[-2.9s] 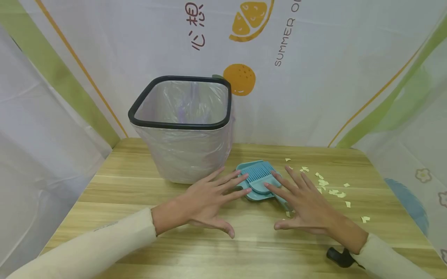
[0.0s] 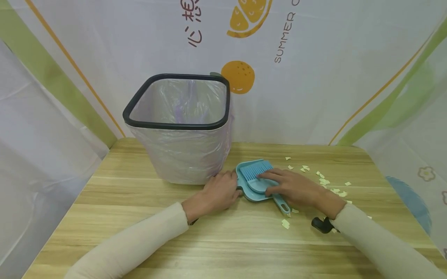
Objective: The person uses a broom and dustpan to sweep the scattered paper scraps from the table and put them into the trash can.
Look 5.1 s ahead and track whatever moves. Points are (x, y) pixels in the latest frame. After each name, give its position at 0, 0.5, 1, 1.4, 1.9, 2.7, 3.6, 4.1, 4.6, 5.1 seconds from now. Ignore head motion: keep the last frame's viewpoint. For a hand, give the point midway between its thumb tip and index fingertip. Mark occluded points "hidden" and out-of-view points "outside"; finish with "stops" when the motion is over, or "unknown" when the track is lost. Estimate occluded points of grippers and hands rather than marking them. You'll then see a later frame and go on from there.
light blue dustpan: (254, 183) (253, 183) (256, 182) (256, 182) (255, 188) (254, 193) stops
small light blue hand brush: (265, 182) (264, 180) (266, 170) (282, 167) (292, 171) (290, 182) (301, 177) (299, 194) (298, 197) (306, 185)
pale yellow paper scraps: (327, 188) (327, 188) (327, 188) (327, 188) (327, 188) (327, 188) (327, 188) (327, 188) (323, 193) (319, 197)
left hand: (234, 184) (233, 184) (233, 186) (232, 187) (232, 190) (231, 191) stops
right hand: (269, 195) (268, 191) (271, 182) (281, 167) (291, 166) (285, 172) (298, 166) (297, 182) (296, 188) (303, 176)

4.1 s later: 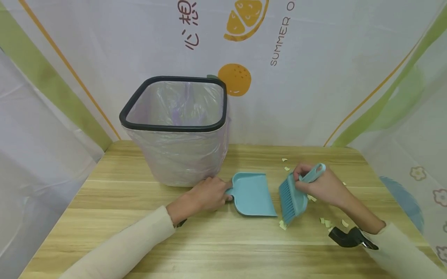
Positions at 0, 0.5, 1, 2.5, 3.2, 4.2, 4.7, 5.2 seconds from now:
small light blue hand brush: (296, 195) (295, 198) (303, 185) (340, 218) (315, 204) (308, 190) (310, 199) (300, 190)
pale yellow paper scraps: (312, 198) (314, 197) (315, 196) (313, 195) (301, 196) (295, 196) (294, 195) (288, 191)
right hand: (294, 183) (293, 188) (300, 177) (329, 206) (306, 191) (295, 185) (300, 187) (293, 176)

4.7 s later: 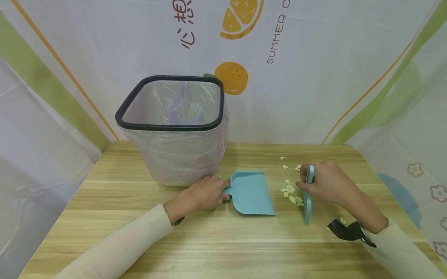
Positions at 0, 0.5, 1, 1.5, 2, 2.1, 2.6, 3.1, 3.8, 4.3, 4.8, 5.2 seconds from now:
small light blue hand brush: (308, 197) (298, 188) (301, 178) (296, 185) (303, 192) (301, 191) (296, 189) (291, 185) (287, 185) (300, 184) (292, 188) (282, 188)
pale yellow paper scraps: (292, 193) (286, 189) (285, 189) (283, 192) (284, 191) (284, 191) (283, 191) (280, 190) (277, 187) (277, 187) (277, 187) (270, 188)
right hand: (298, 185) (291, 174) (285, 171) (282, 180) (294, 175) (293, 174) (285, 172) (283, 169) (284, 170) (289, 167) (276, 175) (266, 176)

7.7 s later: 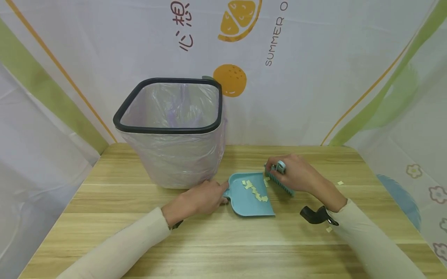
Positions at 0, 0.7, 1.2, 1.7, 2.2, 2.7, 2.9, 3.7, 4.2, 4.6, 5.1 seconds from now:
small light blue hand brush: (280, 179) (280, 179) (279, 178) (279, 180) (276, 181) (269, 184) (278, 179) (275, 182) (271, 186) (277, 182) (283, 186)
right hand: (265, 173) (265, 173) (265, 173) (264, 173) (261, 175) (257, 176) (264, 170) (263, 169) (258, 174) (268, 167) (276, 171)

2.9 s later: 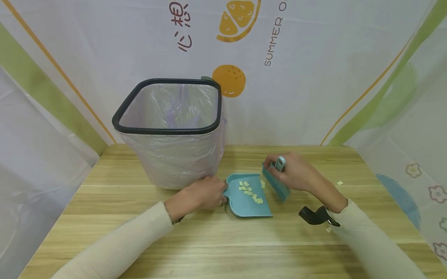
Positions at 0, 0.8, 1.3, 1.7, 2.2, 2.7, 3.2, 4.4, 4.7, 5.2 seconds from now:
small light blue hand brush: (277, 179) (275, 183) (270, 186) (277, 183) (283, 187) stops
right hand: (264, 170) (263, 169) (257, 174) (268, 167) (276, 171) stops

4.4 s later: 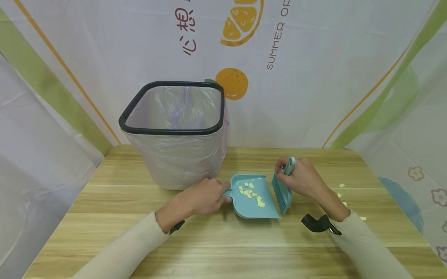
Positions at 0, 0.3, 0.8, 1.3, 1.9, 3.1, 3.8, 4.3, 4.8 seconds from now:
light blue dustpan: (251, 196) (253, 197) (254, 195) (255, 190) (254, 184) (260, 170) (267, 162) (264, 140) (222, 111)
pale yellow paper scraps: (251, 195) (253, 195) (254, 192) (254, 187) (253, 182) (260, 169) (267, 160) (262, 138) (224, 111)
left hand: (226, 197) (227, 197) (226, 195) (224, 192) (224, 186) (224, 177) (226, 168) (219, 146) (190, 119)

